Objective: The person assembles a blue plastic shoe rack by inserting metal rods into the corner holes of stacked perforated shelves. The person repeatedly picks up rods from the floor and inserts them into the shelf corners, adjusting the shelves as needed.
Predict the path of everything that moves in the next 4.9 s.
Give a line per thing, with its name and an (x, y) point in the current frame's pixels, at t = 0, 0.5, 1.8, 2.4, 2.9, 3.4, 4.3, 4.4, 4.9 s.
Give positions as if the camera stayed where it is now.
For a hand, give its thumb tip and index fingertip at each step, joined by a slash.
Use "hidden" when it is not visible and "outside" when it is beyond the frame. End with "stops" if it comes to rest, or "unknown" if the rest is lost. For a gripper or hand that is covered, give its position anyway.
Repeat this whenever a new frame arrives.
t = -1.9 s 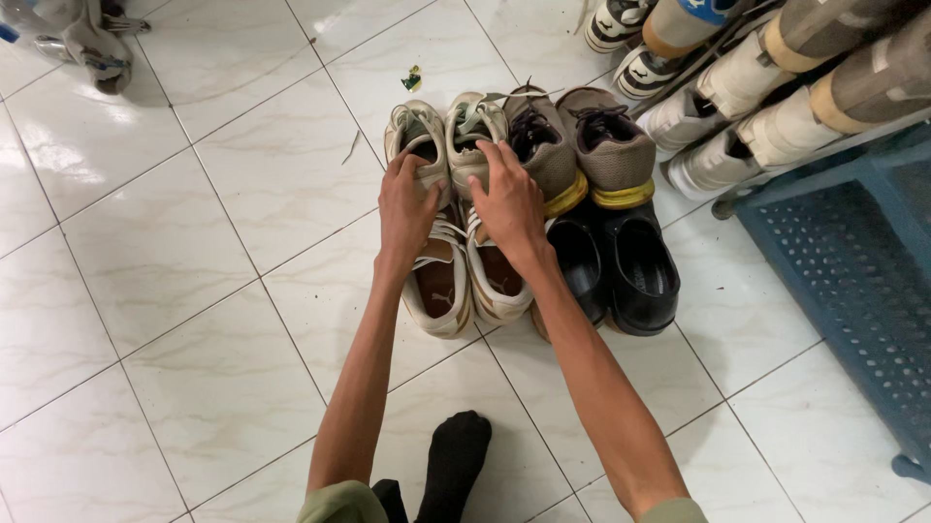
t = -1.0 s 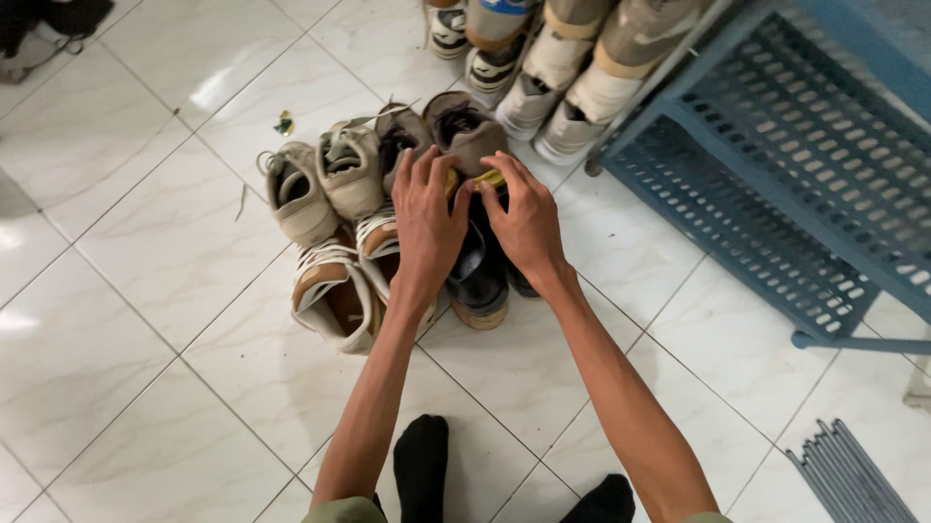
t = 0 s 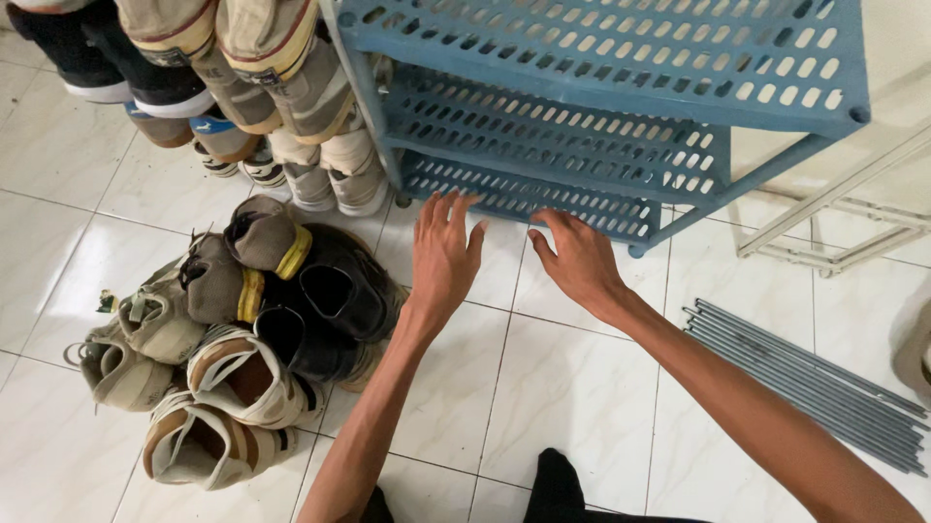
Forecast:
blue perforated plastic shelf: (611, 44) (611, 44) (597, 19) (592, 18) (624, 17) stops
left hand: (482, 225)/(470, 196) (612, 205)/(608, 175) (801, 133)/(821, 104) (796, 129)/(818, 98) (781, 126)/(839, 85) (762, 130)/(833, 95) (781, 130)/(840, 92) stops
right hand: (532, 233)/(535, 220) (649, 213)/(651, 201) (771, 148)/(766, 125) (768, 124)/(776, 108) (759, 146)/(762, 130) (774, 139)/(766, 135) (781, 130)/(793, 114) (775, 133)/(787, 109) (766, 137)/(766, 130)

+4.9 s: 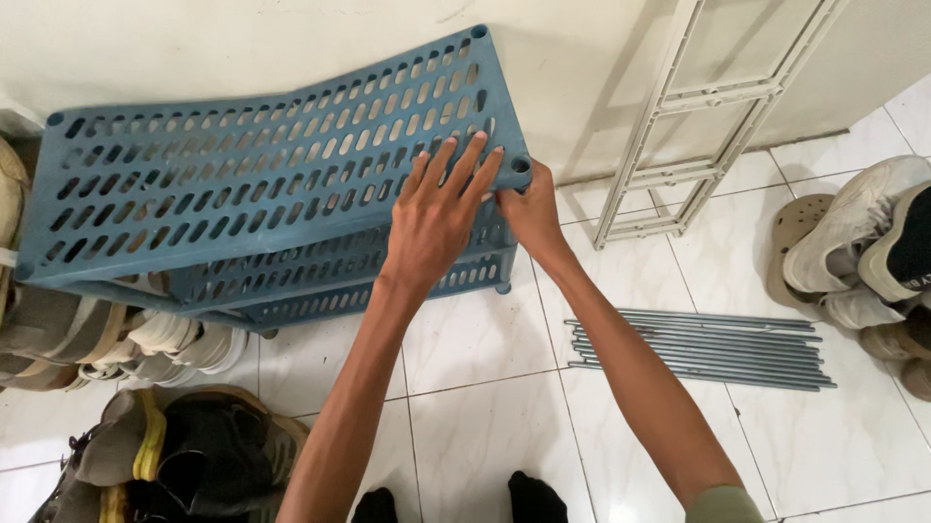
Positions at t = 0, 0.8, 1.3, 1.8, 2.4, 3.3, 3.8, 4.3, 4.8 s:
blue perforated plastic shelf: (279, 164) (277, 161) (276, 161) (292, 139) stops
left hand: (485, 193)/(496, 150) (482, 182)/(493, 136) (480, 180)/(497, 138) (477, 234)/(477, 206) (490, 260)/(502, 224) stops
right hand: (498, 184)/(492, 179) (494, 177)/(491, 189) (496, 181)/(486, 193) (495, 180)/(506, 206) (500, 179)/(506, 209) (494, 192)/(496, 200) (497, 185)/(498, 195) (509, 179)/(505, 180) (506, 192)/(512, 197)

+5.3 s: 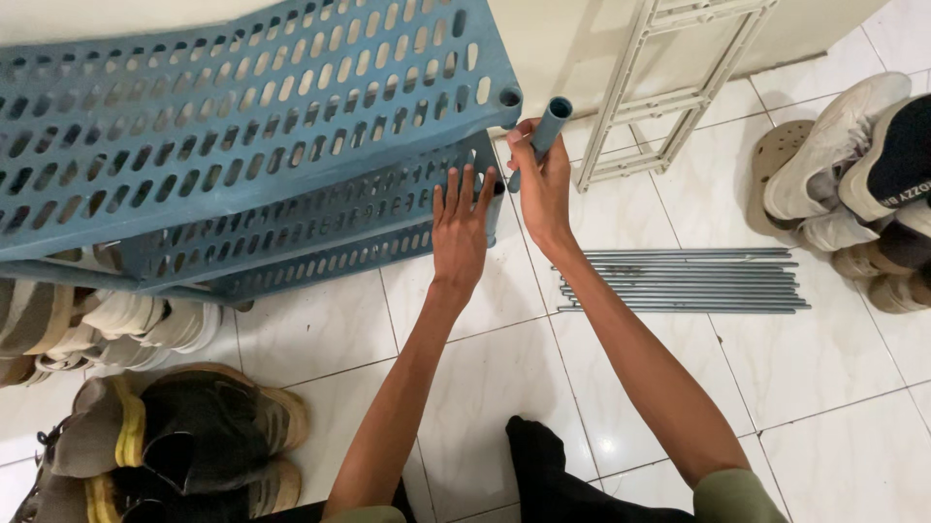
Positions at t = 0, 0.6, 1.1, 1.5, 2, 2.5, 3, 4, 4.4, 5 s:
short blue plastic tube: (540, 144) (591, 194) (618, 230) (629, 249) (634, 258) (637, 257) (675, 268) stops
left hand: (470, 212)/(489, 169) (598, 208)/(600, 158) (608, 225)/(623, 208) (617, 250)/(639, 233) (624, 260)/(640, 240) (619, 264)/(622, 230) (579, 253)/(582, 222) (315, 287)/(310, 266) (144, 331)/(116, 313) (35, 287)/outside
right hand: (514, 133)/(515, 133) (611, 205)/(610, 184) (643, 232)/(649, 215) (669, 250)/(672, 233) (673, 258)/(672, 239) (675, 258)/(672, 234) (618, 224)/(615, 215) (369, 275)/(366, 264) (172, 329)/(159, 318) outside

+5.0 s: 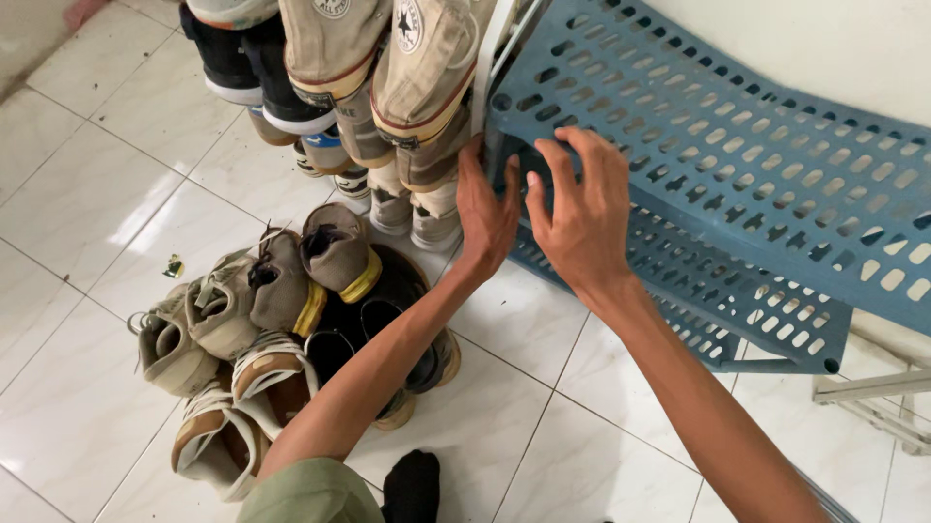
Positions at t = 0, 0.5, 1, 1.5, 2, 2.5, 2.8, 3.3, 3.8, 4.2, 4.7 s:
blue perforated plastic shelf: (735, 153) (756, 169) (781, 174) (774, 170) (778, 173) (787, 175) (792, 168) (792, 171) (793, 178) (779, 184) (779, 184)
left hand: (510, 162)/(482, 135) (506, 145)/(498, 134) (508, 146)/(504, 168) (508, 135)/(499, 116) (507, 135)/(504, 135) (514, 122)/(498, 112) (514, 127)/(502, 140) (518, 134)/(504, 110) (515, 142)/(494, 116) (488, 201)/(470, 165) (493, 208)/(480, 182)
right hand: (533, 176)/(541, 145) (525, 161)/(524, 111) (518, 149)/(527, 109) (511, 148)/(518, 102) (529, 142)/(510, 101) (535, 138)/(509, 98) (515, 122)/(517, 76) (510, 124)/(514, 78) (507, 125)/(513, 78) (484, 184)/(511, 191) (461, 157)/(470, 132)

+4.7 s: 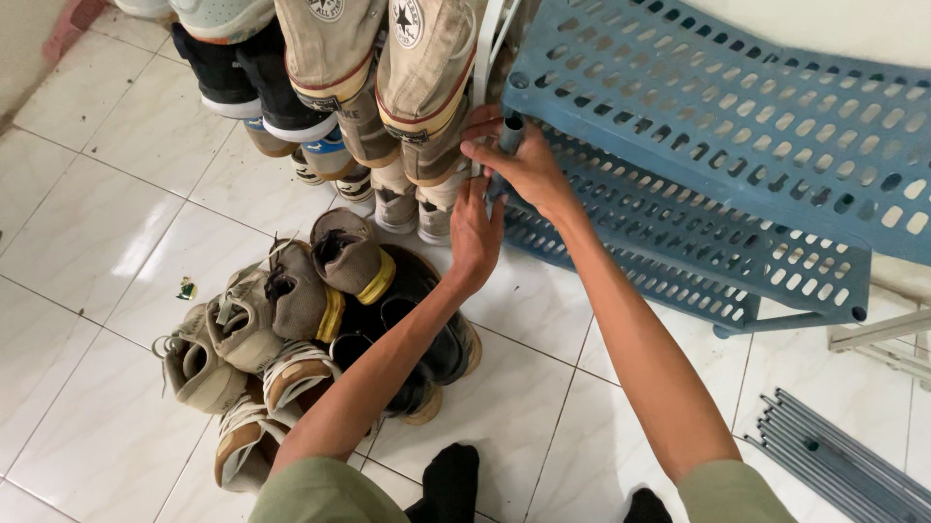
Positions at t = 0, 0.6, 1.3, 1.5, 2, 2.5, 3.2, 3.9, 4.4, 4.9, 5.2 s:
short blue plastic tube: (505, 151) (512, 146) (519, 159) (528, 165) (538, 173) stops
left hand: (501, 197)/(487, 174) (499, 204)/(491, 172) (510, 208)/(501, 193) (511, 212)/(509, 194) (513, 215)/(512, 200) (520, 216)/(517, 203) (522, 215)/(519, 198) (518, 214)/(517, 199) (517, 212)/(516, 198) (518, 206)/(515, 196) (520, 203)/(514, 193)
right hand: (471, 150)/(475, 127) (495, 113)/(500, 118) (489, 135)/(482, 135) (521, 134)/(510, 132) (523, 137)/(521, 138) (503, 149)/(500, 157) (512, 149)/(508, 160) (526, 145)/(518, 144) (513, 162)/(522, 152) (519, 159)/(525, 156) (524, 155)/(521, 170)

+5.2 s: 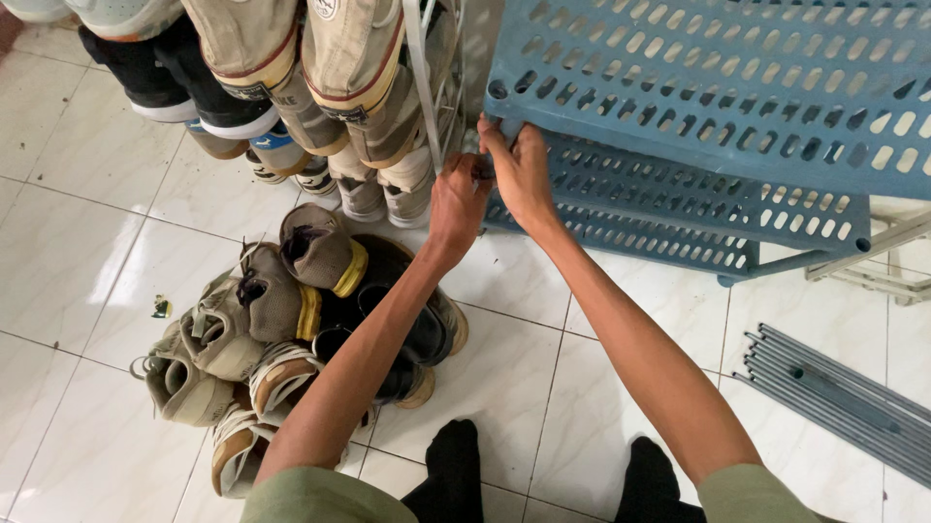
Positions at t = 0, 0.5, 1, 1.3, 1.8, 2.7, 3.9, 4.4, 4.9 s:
short blue plastic tube: (505, 142) (506, 135) (505, 168) (539, 171) (595, 196) (728, 245) outside (899, 395) (896, 396)
left hand: (488, 178)/(480, 168) (490, 184)/(480, 165) (483, 187)/(485, 161) (503, 196)/(517, 175) (514, 190)/(535, 166) (714, 241)/(742, 210) (888, 391)/(901, 379) (865, 387)/(878, 374) (860, 393)/(888, 376)
right hand: (484, 126)/(484, 143) (483, 109)/(485, 125) (478, 154)/(490, 158) (522, 173)/(535, 164) (586, 195)/(593, 193) (711, 248)/(726, 244) outside (920, 421)/(927, 407) (905, 417)/(929, 392)

